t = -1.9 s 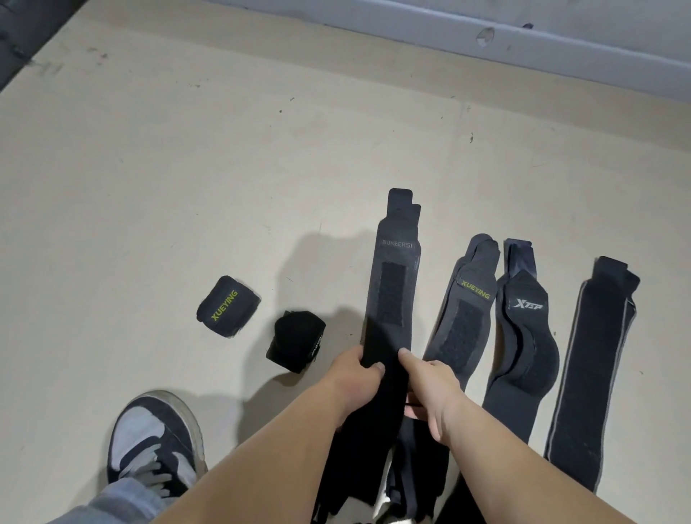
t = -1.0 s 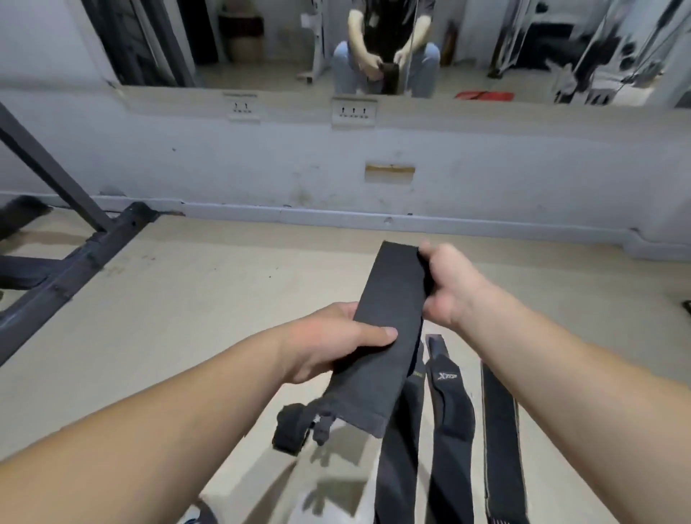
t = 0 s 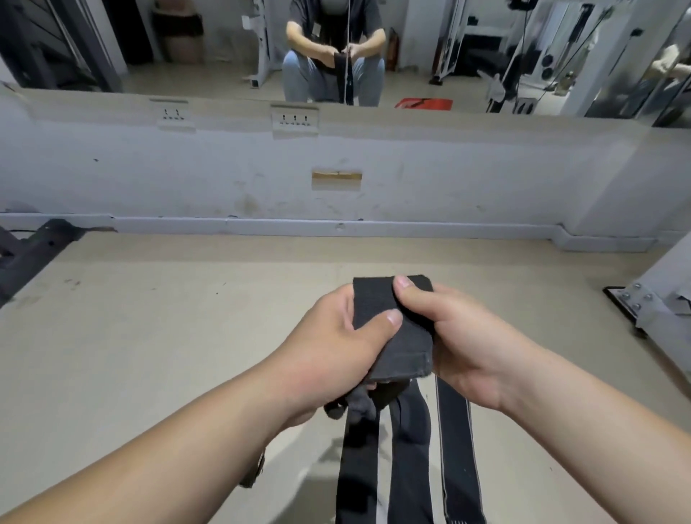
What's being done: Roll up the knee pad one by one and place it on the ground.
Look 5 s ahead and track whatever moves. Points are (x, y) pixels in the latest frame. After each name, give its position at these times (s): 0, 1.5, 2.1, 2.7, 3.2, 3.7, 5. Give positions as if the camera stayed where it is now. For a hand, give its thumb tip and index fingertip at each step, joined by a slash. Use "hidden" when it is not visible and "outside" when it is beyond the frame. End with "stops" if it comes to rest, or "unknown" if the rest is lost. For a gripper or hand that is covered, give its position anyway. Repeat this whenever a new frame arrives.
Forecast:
black knee wrap with grey stripes: (391, 330) (376, 336) (375, 350) (378, 350) (387, 352) (386, 355) (383, 359)
left hand: (394, 310)/(402, 309) (365, 288)/(370, 280) (367, 290)/(380, 284) (359, 286)/(347, 276) (383, 298)/(372, 302) (382, 310)/(387, 304) (370, 308)/(388, 277)
right hand: (395, 281)/(368, 300) (382, 311)/(383, 261) (388, 297)/(387, 296) (388, 288)/(396, 294) (390, 280)/(391, 280) (396, 289)/(388, 279) (392, 312)/(373, 278)

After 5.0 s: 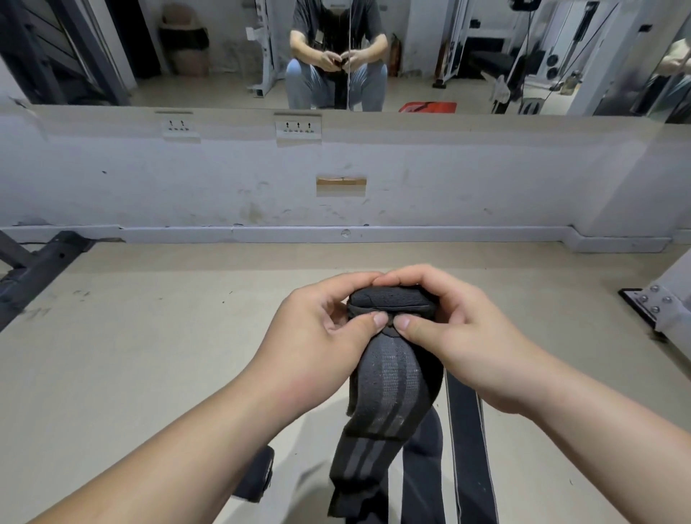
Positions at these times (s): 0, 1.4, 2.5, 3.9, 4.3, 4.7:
black knee wrap with grey stripes: (391, 373) (393, 371) (391, 377) (391, 373) (377, 370) (391, 364)
left hand: (376, 319)/(394, 287) (387, 326)/(388, 288) (376, 334)/(391, 298) (374, 281)/(391, 289) (378, 317)/(369, 247) (366, 280)/(403, 311)
right hand: (399, 323)/(378, 288) (394, 292)/(369, 305) (399, 279)/(363, 285) (385, 319)/(380, 290) (377, 284)/(355, 309) (374, 338)/(380, 303)

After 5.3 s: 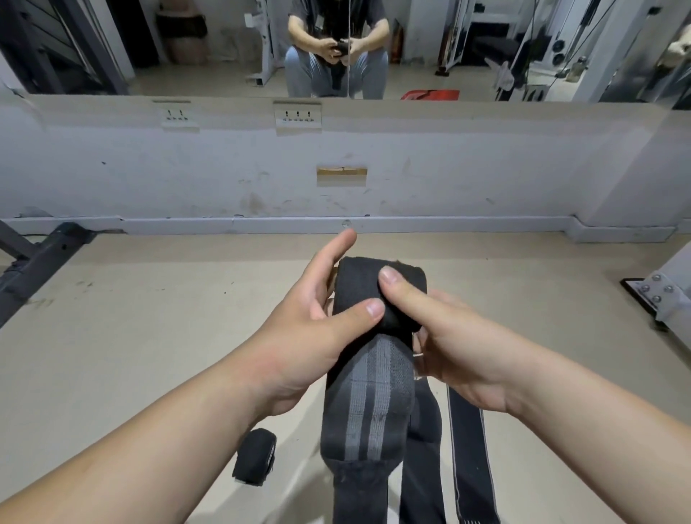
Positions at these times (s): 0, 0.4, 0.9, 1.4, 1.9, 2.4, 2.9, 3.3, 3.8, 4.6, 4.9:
black knee wrap with grey stripes: (375, 346) (376, 348) (380, 320) (386, 330) (362, 307) (353, 300) (356, 310) (364, 312) (352, 305) (346, 307) (338, 310)
left hand: (386, 309)/(364, 236) (365, 265)/(408, 299) (380, 305)/(362, 260) (386, 316)/(365, 271) (366, 314)/(364, 298) (361, 295)/(371, 294) (359, 258)/(399, 282) (353, 275)/(389, 290) (339, 267)/(374, 283) (338, 269)/(381, 284) (348, 271)/(371, 295)
right hand: (380, 275)/(351, 302) (375, 330)/(369, 284) (381, 280)/(357, 305) (391, 320)/(373, 287) (380, 327)/(380, 301) (362, 321)/(360, 281) (377, 296)/(351, 264) (345, 328)/(342, 267) (390, 294)/(374, 270) (361, 304)/(344, 272) (345, 329)/(323, 286)

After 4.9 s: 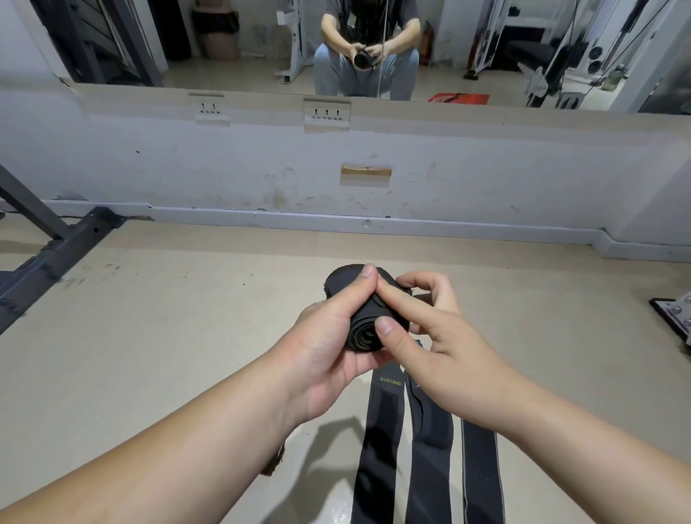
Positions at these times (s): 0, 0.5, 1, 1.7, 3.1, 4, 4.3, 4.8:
black knee wrap with grey stripes: (367, 308) (395, 316) (387, 341) (295, 429) (304, 454) (306, 462) stops
black knee wrap with yellow XUEYING logo: (380, 448) (380, 448) (380, 448) (380, 448) (380, 448) (381, 439) (389, 435) (390, 381)
left hand: (380, 270)/(399, 295) (403, 288)/(427, 311) (389, 311)/(413, 346) (312, 423)/(290, 429) (316, 462)/(306, 447) (385, 457)/(382, 445) (372, 445)/(382, 432) (376, 336)/(382, 345)
right hand: (374, 327)/(356, 283) (407, 297)/(383, 313) (388, 316)/(387, 330) (318, 424)/(336, 425) (354, 448)/(346, 451) (389, 409)/(390, 437) (388, 397)/(386, 410) (380, 347)/(372, 366)

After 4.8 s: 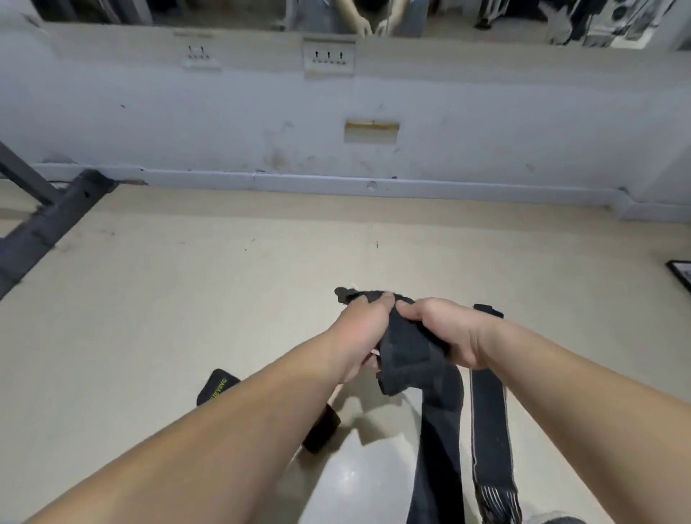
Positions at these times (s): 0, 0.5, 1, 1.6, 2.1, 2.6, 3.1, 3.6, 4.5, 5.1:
black knee wrap with yellow XUEYING logo: (405, 340) (403, 358) (454, 301) (419, 307) (454, 296) (439, 304) (437, 275) (443, 313) (428, 300) (402, 302)
left hand: (390, 293)/(395, 303) (434, 270)/(456, 276) (475, 279)/(481, 283) (434, 238)/(448, 249) (462, 285)/(475, 291) (434, 260)/(444, 286) (387, 208)/(401, 260) (391, 256)/(422, 249) (400, 222)/(412, 216) (395, 219)/(416, 208)
right hand: (394, 305)/(385, 326) (427, 232)/(402, 246) (456, 209)/(435, 208) (420, 216)/(385, 243) (484, 188)/(432, 221) (436, 212)/(402, 244) (434, 236)/(421, 254) (441, 234)/(418, 272) (443, 216)/(420, 224) (425, 230)/(403, 215)

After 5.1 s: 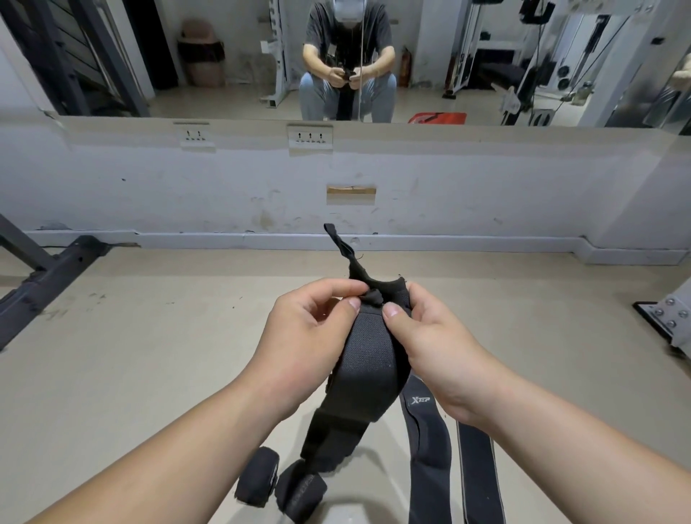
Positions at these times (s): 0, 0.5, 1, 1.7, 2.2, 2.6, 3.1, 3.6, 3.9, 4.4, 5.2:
black knee wrap with yellow XUEYING logo: (365, 373) (382, 384) (369, 381) (374, 392) (381, 378) (365, 387) (365, 367) (384, 380) (393, 374) (388, 379) (378, 370)
left hand: (356, 300)/(372, 292) (370, 309)/(347, 284) (349, 308)/(372, 289) (362, 305)/(357, 288) (356, 318)/(369, 309) (357, 309)/(375, 279) (350, 299)/(362, 285) (365, 305)/(344, 286) (352, 307)/(347, 320) (372, 327)/(390, 322) (362, 307)/(341, 286)
right hand: (384, 305)/(364, 293) (382, 320)/(362, 304) (383, 320)/(381, 309) (390, 318)/(376, 299) (391, 313)/(364, 314) (391, 308)/(365, 293) (375, 293)/(354, 295) (382, 300)/(373, 296) (394, 296)/(386, 292) (384, 306)/(378, 301) (383, 304)/(371, 303)

